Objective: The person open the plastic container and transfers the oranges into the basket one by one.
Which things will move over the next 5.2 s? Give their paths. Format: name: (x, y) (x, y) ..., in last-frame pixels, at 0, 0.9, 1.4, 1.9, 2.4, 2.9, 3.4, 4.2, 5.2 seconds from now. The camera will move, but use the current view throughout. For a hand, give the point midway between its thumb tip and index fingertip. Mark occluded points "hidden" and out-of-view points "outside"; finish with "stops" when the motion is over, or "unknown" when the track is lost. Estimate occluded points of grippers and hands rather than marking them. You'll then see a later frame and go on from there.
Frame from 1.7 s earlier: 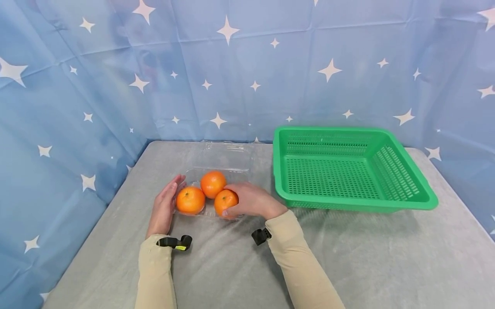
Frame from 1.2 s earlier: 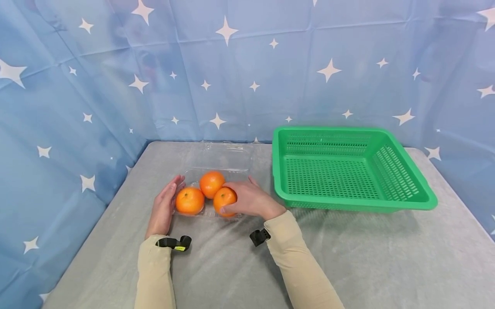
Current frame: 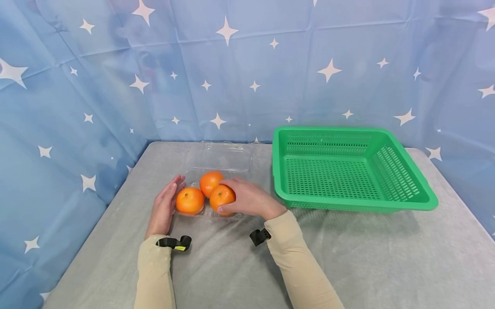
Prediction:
orange: (223, 200) (223, 192) (224, 190) (224, 189) (225, 187) (225, 187) (226, 185) stops
right hand: (224, 197) (223, 190) (224, 188) (224, 188) (225, 185) (226, 184) (226, 182) (227, 179) (226, 178)

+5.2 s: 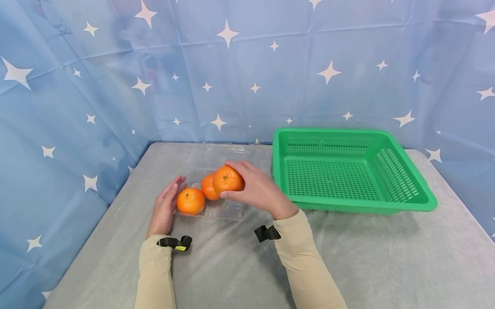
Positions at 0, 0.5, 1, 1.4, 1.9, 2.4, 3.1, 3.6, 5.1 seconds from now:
orange: (228, 182) (229, 181) (230, 180) (230, 179) (231, 176) (233, 171) (243, 169) (248, 167) (273, 162)
right hand: (227, 178) (227, 177) (229, 176) (230, 175) (231, 172) (233, 169) (242, 167) (248, 164) (275, 159)

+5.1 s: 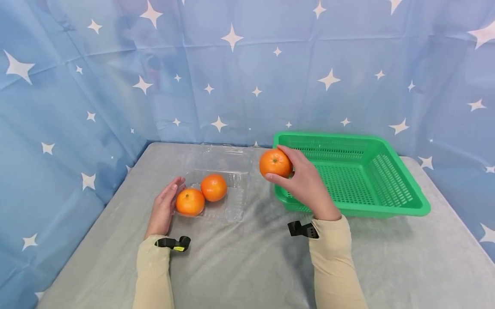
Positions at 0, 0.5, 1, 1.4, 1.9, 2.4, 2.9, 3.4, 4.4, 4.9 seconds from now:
orange: (275, 165) (283, 168) (291, 168) (297, 168) (303, 167) (309, 166) (317, 164) (319, 164) (337, 165) (334, 165)
right hand: (278, 162) (285, 165) (292, 167) (300, 165) (307, 164) (313, 162) (320, 160) (323, 160) (342, 161) (339, 159)

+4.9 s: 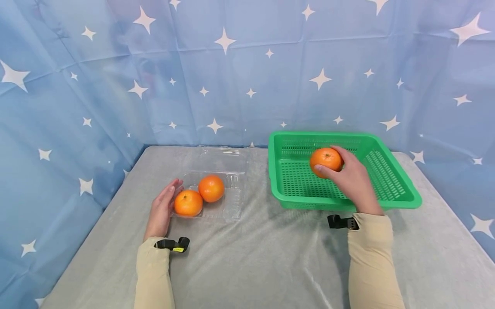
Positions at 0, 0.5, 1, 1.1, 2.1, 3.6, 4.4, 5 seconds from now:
orange: (326, 162) (323, 162) (324, 159) (325, 159) (330, 163) (339, 166) (342, 166) (348, 167)
right hand: (331, 156) (327, 156) (328, 154) (329, 155) (334, 159) (339, 162) (343, 159) (350, 160)

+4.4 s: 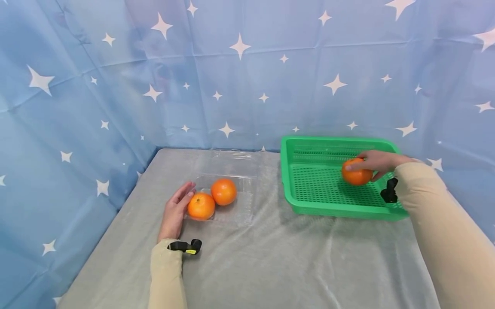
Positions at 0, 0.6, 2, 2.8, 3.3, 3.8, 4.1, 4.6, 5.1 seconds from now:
right hand: (358, 165) (364, 166) (369, 166) stops

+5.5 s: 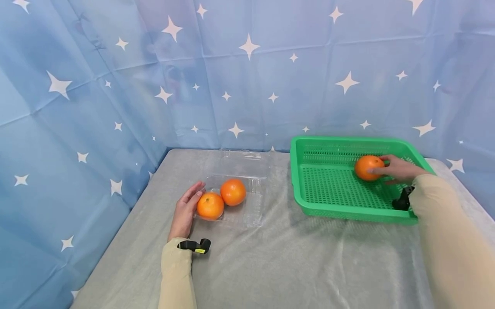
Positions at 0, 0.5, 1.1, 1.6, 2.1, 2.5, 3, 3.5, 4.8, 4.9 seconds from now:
right hand: (381, 164) (384, 164) (385, 162) (389, 157) (387, 155) (377, 151) (368, 149) (358, 151) (338, 151) (336, 152)

